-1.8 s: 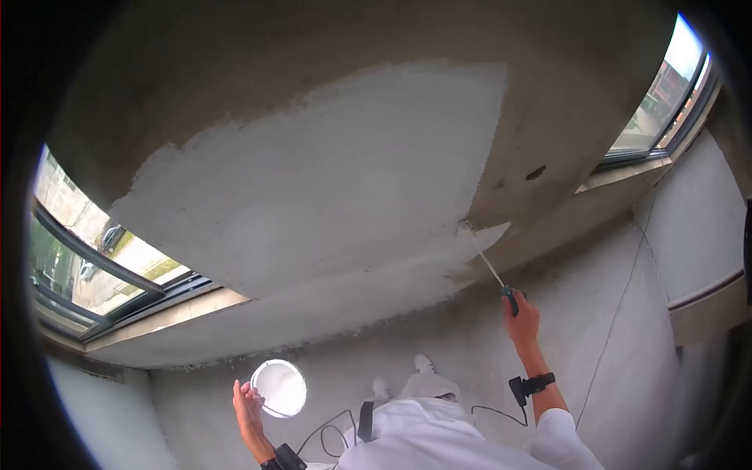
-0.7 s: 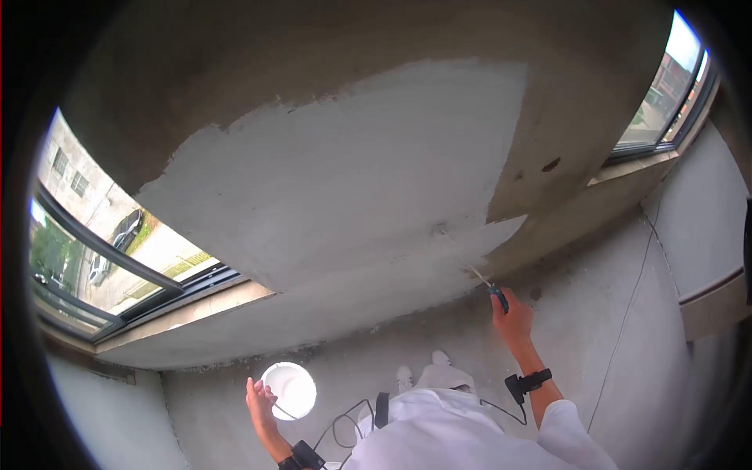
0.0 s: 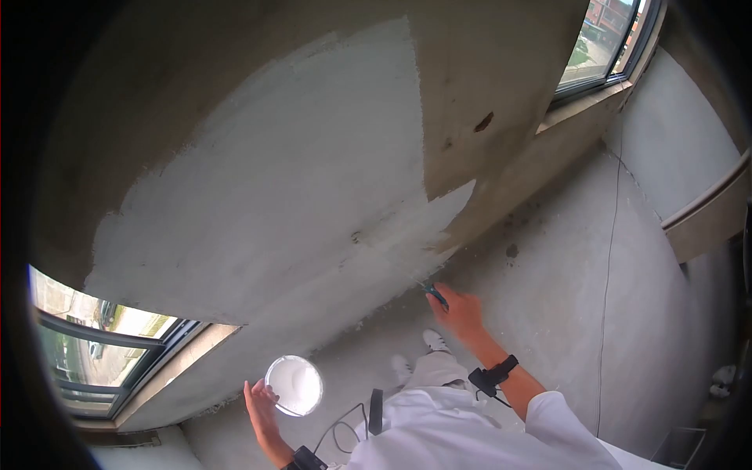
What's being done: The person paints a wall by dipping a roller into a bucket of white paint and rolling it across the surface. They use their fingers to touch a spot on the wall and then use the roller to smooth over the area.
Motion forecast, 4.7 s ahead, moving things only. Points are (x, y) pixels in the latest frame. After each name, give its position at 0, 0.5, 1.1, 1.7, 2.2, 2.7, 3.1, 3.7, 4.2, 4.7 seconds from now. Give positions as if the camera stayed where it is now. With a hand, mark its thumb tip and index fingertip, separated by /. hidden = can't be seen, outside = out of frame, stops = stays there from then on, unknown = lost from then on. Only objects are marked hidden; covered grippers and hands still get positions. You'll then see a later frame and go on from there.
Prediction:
paint roller with teal handle: (403, 269) (446, 246) (362, 287) (330, 297) (463, 229) (447, 233) (430, 237) (454, 222) (472, 221) (495, 245)
white paint bucket: (294, 387) (298, 372) (320, 357) (285, 399) (323, 346) (369, 347) (357, 330) (379, 339) (362, 343) (367, 354)
left hand: (246, 383)/(265, 381) (255, 378)/(273, 376) (278, 375)/(295, 371) (258, 394)/(269, 392) (282, 357)/(299, 355) (317, 352)/(335, 350) (316, 345)/(332, 341) (331, 351)/(350, 347) (321, 364)/(337, 357) (324, 362)/(336, 357)
right hand: (431, 296)/(436, 286) (472, 268)/(477, 260) (394, 299)/(395, 290) (363, 309)/(366, 299) (488, 254)/(492, 246) (478, 250)/(479, 242) (464, 254)/(464, 243) (484, 238)/(485, 230) (498, 238)/(499, 233) (516, 270)/(515, 273)

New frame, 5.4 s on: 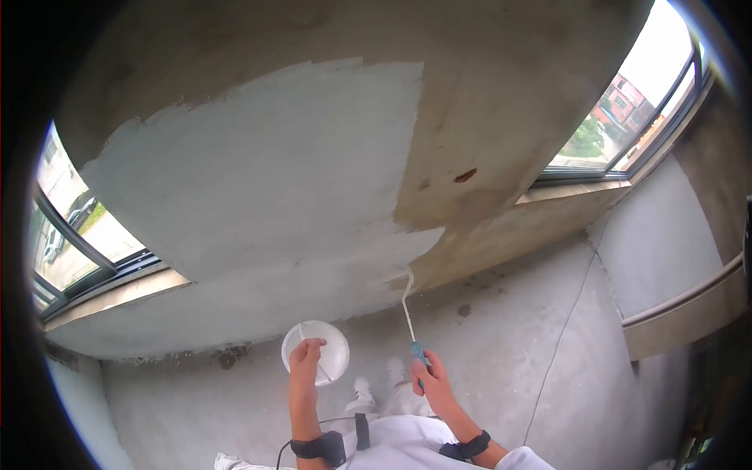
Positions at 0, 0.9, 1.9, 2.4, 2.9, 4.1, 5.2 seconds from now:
paint roller with teal handle: (409, 321) (498, 276) (539, 170) (547, 169) (534, 167) (518, 173) (502, 152)
white paint bucket: (316, 352) (367, 324) (331, 302) (346, 312) (343, 296) (346, 298) (334, 310)
left hand: (314, 340)/(324, 345) (353, 318)/(357, 321) (322, 298)/(328, 304) (334, 300)/(339, 303) (334, 292)/(340, 295) (336, 292)/(343, 296) (332, 303)/(338, 307)
right hand: (415, 363)/(411, 355) (480, 295)/(478, 305) (513, 158)/(501, 167) (517, 157)/(506, 167) (505, 161)/(499, 170) (487, 168)/(483, 175) (474, 156)/(482, 160)

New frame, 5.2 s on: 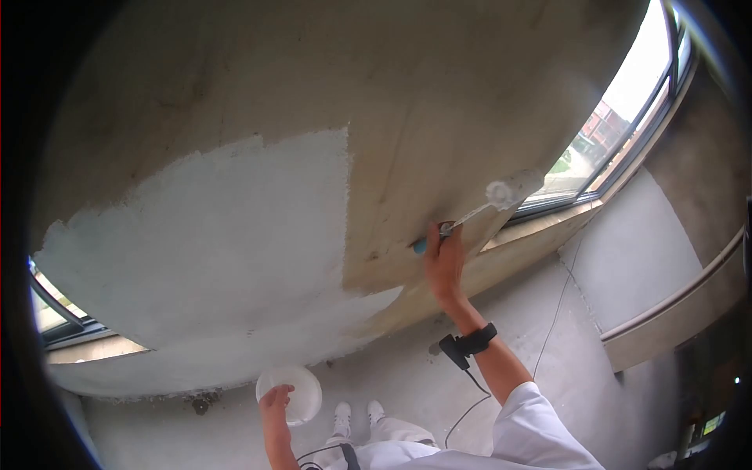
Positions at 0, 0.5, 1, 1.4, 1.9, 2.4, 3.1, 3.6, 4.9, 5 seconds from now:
paint roller with teal handle: (466, 217) (473, 212) (465, 207) (477, 209) (481, 253) (478, 336) (529, 351) (529, 349) (519, 348) (518, 347)
white paint bucket: (289, 395) (282, 396) (284, 396) (282, 393) (308, 382) (437, 342) (490, 369) (487, 365) (482, 364) (480, 363)
left hand: (285, 389)/(293, 391) (280, 394)/(288, 394) (282, 394)/(291, 395) (281, 393)/(289, 395) (315, 375)/(321, 378) (428, 354)/(422, 347) (424, 262)/(417, 250) (405, 248)/(408, 248) (410, 248)/(408, 249) (412, 248)/(408, 250)
right hand: (433, 225)/(443, 226) (431, 220)/(444, 223) (428, 222)/(438, 223) (434, 222)/(442, 225) (449, 268)/(447, 274) (461, 350)/(454, 358) (504, 364)/(506, 369) (505, 362)/(508, 367) (498, 360)/(502, 364) (497, 361)/(500, 364)

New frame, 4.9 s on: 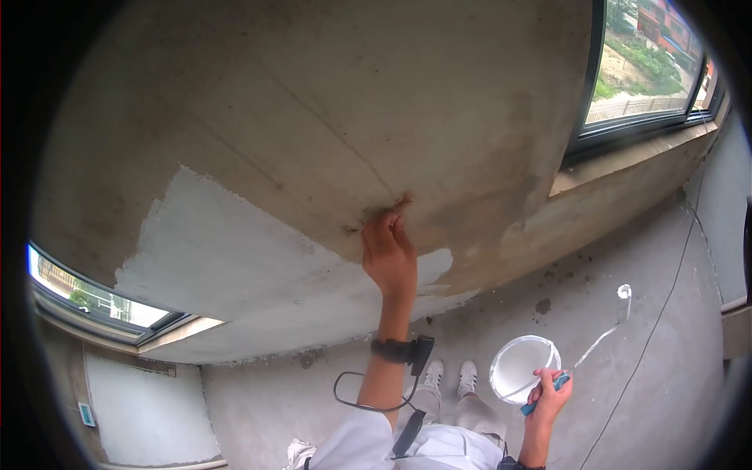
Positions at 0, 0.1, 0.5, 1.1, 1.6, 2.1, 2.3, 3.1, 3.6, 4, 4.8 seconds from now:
paint roller with teal handle: (584, 356) (583, 355) (579, 352) (578, 352) (571, 338) (573, 326) (567, 329) (540, 338) (525, 287) (503, 262) (489, 252)
white paint bucket: (525, 369) (523, 368) (520, 362) (519, 367) (512, 353) (504, 343) (503, 356) (460, 362) (384, 359) (365, 364) (375, 343)
left hand: (400, 218)/(394, 219) (396, 219)/(387, 223) (415, 215)/(411, 223) (403, 200)/(425, 218) (492, 358)/(492, 363) (517, 354)/(521, 354) (514, 352)/(520, 350) (467, 358)/(475, 360) (396, 358)/(402, 365) (358, 359)/(372, 369) (362, 343)/(376, 354)
right hand: (548, 369)/(553, 375) (546, 370)/(551, 374) (541, 370)/(546, 374) (540, 368)/(546, 371) (530, 352)/(536, 359) (529, 342)/(529, 346) (527, 350)/(524, 347) (515, 362)/(505, 357) (487, 270)/(483, 256) (468, 246)/(464, 234) (456, 244)/(453, 234)

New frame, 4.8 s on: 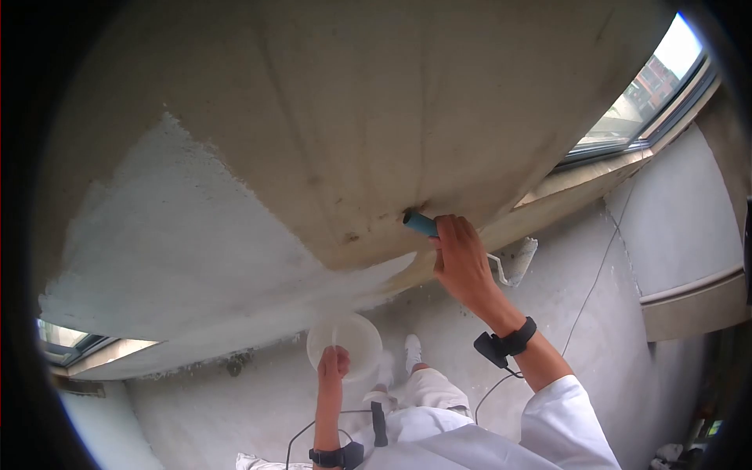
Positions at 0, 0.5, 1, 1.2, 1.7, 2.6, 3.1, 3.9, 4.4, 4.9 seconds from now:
paint roller with teal handle: (476, 249) (481, 249) (465, 260) (422, 307) (376, 341) (375, 452) (311, 457) (263, 398) (252, 391) (250, 401)
white paint bucket: (344, 347) (338, 350) (334, 348) (329, 356) (303, 384) (299, 429) (273, 439) (236, 395) (227, 385) (220, 389)
left hand: (331, 347)/(346, 357) (321, 349)/(338, 359) (327, 343)/(340, 344) (317, 352)/(333, 354) (297, 373)/(314, 372) (279, 424)/(287, 421) (252, 424)/(259, 430) (238, 384)/(242, 391) (218, 381)/(224, 388) (190, 369)/(195, 375)
right hand: (441, 241)/(442, 232) (449, 239)/(449, 231) (451, 276)/(450, 260) (455, 310)/(463, 286) (431, 361)/(414, 338) outside/(408, 468) outside/(337, 467) (289, 418)/(284, 414) (274, 413)/(269, 404) (269, 422)/(266, 409)

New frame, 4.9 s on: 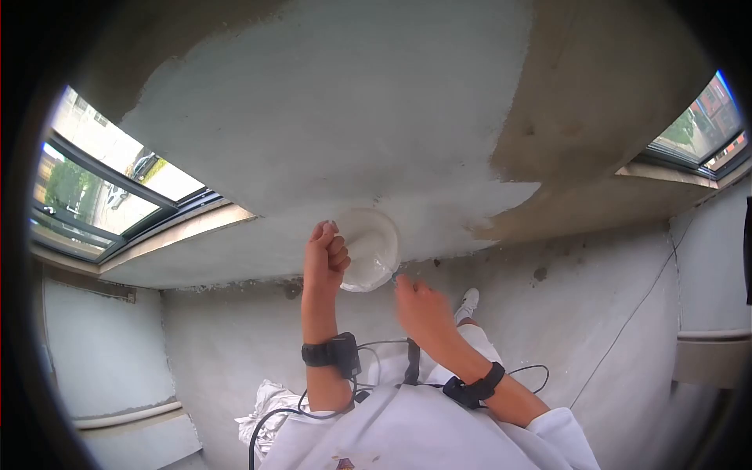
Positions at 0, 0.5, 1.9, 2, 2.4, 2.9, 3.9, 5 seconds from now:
paint roller with teal handle: (389, 271) (409, 280) (399, 261) (393, 255) (404, 244) (396, 245) (408, 251) (409, 198)
white paint bucket: (362, 249) (356, 255) (307, 252) (305, 253) (288, 265) (284, 276) (291, 279) (258, 379)
left hand: (330, 222)/(335, 228) (337, 221)/(342, 233) (290, 230)/(294, 231) (286, 233)/(290, 234) (271, 249)/(276, 251) (261, 266)/(266, 268) (267, 276)/(275, 279) (228, 369)/(236, 373)
right hand: (403, 298)/(404, 283) (442, 316)/(447, 298) (421, 294)/(424, 293) (414, 285)/(415, 288) (416, 271)/(415, 279) (403, 272)/(406, 279) (412, 270)/(415, 277) (417, 257)/(418, 261)

